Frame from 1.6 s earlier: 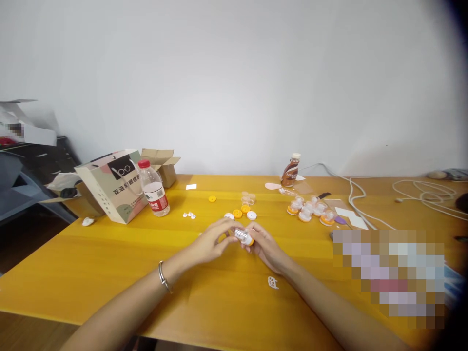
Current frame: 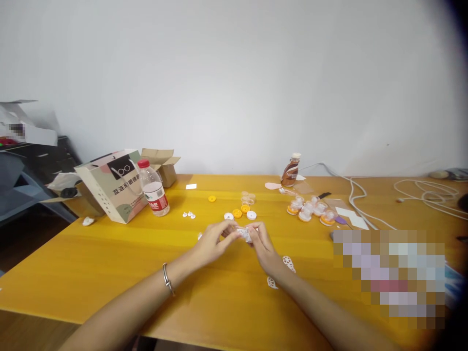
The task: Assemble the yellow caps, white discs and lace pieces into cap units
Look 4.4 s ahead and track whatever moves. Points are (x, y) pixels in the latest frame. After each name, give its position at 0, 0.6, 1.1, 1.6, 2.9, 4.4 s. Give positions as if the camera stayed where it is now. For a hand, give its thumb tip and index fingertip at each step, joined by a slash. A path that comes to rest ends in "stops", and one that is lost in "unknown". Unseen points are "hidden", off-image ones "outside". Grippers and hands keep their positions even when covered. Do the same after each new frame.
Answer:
clear-covered yellow cap unit: (245, 234) (246, 230) (254, 218) (287, 212) (285, 212) (282, 213)
yellow cap: (212, 198) (212, 198) (212, 198) (212, 198) (212, 198) (224, 247)
small white disc: (193, 215) (193, 215) (193, 215) (192, 216) (225, 248) hidden
left hand: (238, 233)/(240, 229) (230, 225)/(236, 211) (224, 221)/(229, 214) (188, 208)/(191, 207) (215, 200)/(215, 199) (200, 233)/(195, 236)
right hand: (249, 228)/(247, 231) (250, 224)/(243, 227) (256, 223)/(255, 213) (281, 213)/(286, 209) (277, 210)/(280, 202) (228, 255)/(226, 244)

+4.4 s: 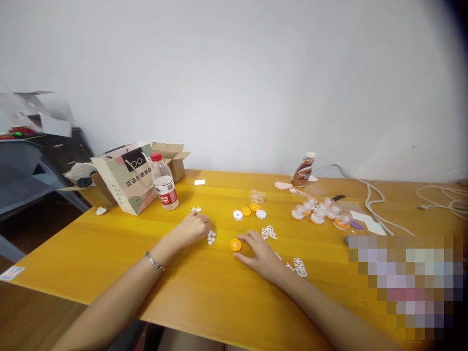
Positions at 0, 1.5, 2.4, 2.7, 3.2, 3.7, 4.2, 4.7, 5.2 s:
left hand: (209, 229)/(204, 232) (238, 254)/(237, 252) (240, 253)/(239, 256) (239, 252)/(239, 252) (239, 252)/(239, 251) (239, 253)/(239, 253) (240, 252)/(240, 252) (239, 252)/(239, 251) (236, 247)/(239, 249)

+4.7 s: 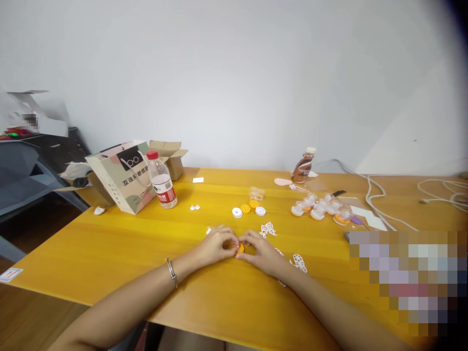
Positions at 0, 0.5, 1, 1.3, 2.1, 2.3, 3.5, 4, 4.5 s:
yellow cap: (240, 249) (238, 249) (241, 246) (240, 239) (244, 236) (244, 236) (242, 236) (244, 234) (241, 231)
left hand: (239, 249)/(239, 248) (236, 244)/(239, 246) (239, 248)/(240, 247) (226, 229)/(230, 228) (208, 228)/(211, 229) (208, 226)/(211, 227) (215, 227)/(212, 230) (231, 234)/(237, 231) (238, 235)/(238, 235)
right hand: (237, 255)/(236, 247) (237, 255)/(235, 246) (238, 253)/(236, 244) (239, 247)/(239, 233) (244, 243)/(244, 231) (243, 243)/(244, 231) (242, 244)/(241, 231) (245, 235)/(245, 229) (243, 236)/(242, 227)

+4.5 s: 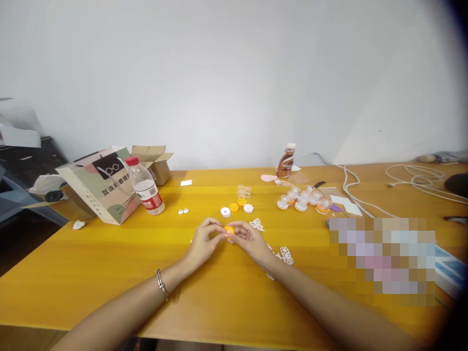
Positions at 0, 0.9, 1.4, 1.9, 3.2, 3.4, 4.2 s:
yellow cap: (229, 230) (234, 230) (234, 232) (229, 236) (227, 242) (229, 233) (234, 227)
tiny white round piece: hidden hidden hidden (218, 229) (224, 243) (229, 231) (234, 225)
left hand: (226, 234)/(226, 234) (209, 235)/(206, 235) (207, 234)/(209, 238) (218, 232)/(222, 226) (229, 237)/(223, 233) (222, 219)/(223, 223) (246, 207)/(245, 207)
right hand: (230, 235)/(230, 226) (233, 232)/(233, 224) (233, 233)/(232, 226) (230, 238)/(226, 229) (226, 246)/(226, 235) (230, 239)/(229, 227) (234, 235)/(236, 222)

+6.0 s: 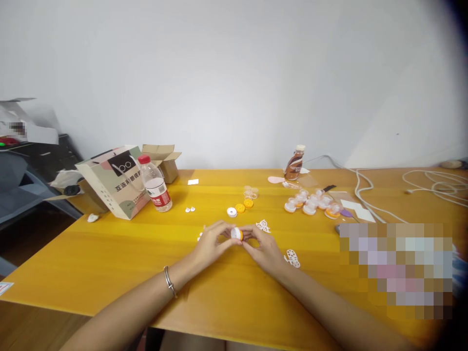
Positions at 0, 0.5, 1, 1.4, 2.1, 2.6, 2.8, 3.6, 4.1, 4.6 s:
yellow cap: (241, 235) (230, 244) hidden hidden hidden hidden hidden hidden hidden hidden
white lace piece: hidden (256, 234) (257, 234) (254, 235) (246, 231) (246, 230) (246, 231) (247, 233) (247, 233) (256, 220)
white lace piece: (292, 258) (292, 258) (287, 262) (261, 255) stops
left hand: (241, 242)/(239, 231) (233, 245)/(239, 238) (254, 241)/(259, 235) (249, 235)/(246, 237) (240, 227)/(240, 232) (246, 226)/(244, 227) (245, 228)/(241, 228) (239, 234)/(247, 231) (243, 235)/(247, 230) (247, 247)/(251, 238)
right hand: (242, 241)/(237, 231) (265, 223)/(268, 219) (274, 256)/(271, 244) (255, 236)/(259, 238) (249, 226)/(242, 223) (245, 231)/(237, 222) (244, 234)/(236, 220) (250, 231)/(244, 227) (251, 232)/(245, 226) (255, 221)/(255, 217)

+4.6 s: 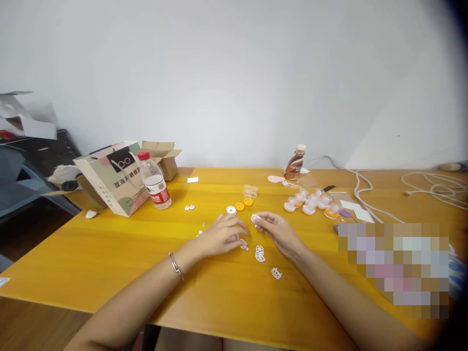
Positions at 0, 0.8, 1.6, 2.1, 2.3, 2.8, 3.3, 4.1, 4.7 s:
white lace piece: (255, 218) (253, 217) (248, 227) (247, 227) (248, 228) (255, 219) (256, 221) (254, 221) (251, 221)
left hand: (246, 245)/(250, 236) (259, 258)/(260, 256) (244, 231)/(246, 224) (243, 231)/(245, 224) (244, 232)/(246, 225) (245, 239)/(248, 231) (256, 259)/(253, 255) (251, 240)/(252, 239) (252, 241)/(255, 237)
right hand: (255, 219)/(255, 216) (256, 218)/(255, 215) (249, 229)/(241, 222) (248, 231)/(241, 223) (248, 232)/(241, 223) (254, 220)/(253, 216) (254, 220)/(253, 216) (252, 221)/(251, 215) (250, 225)/(248, 217)

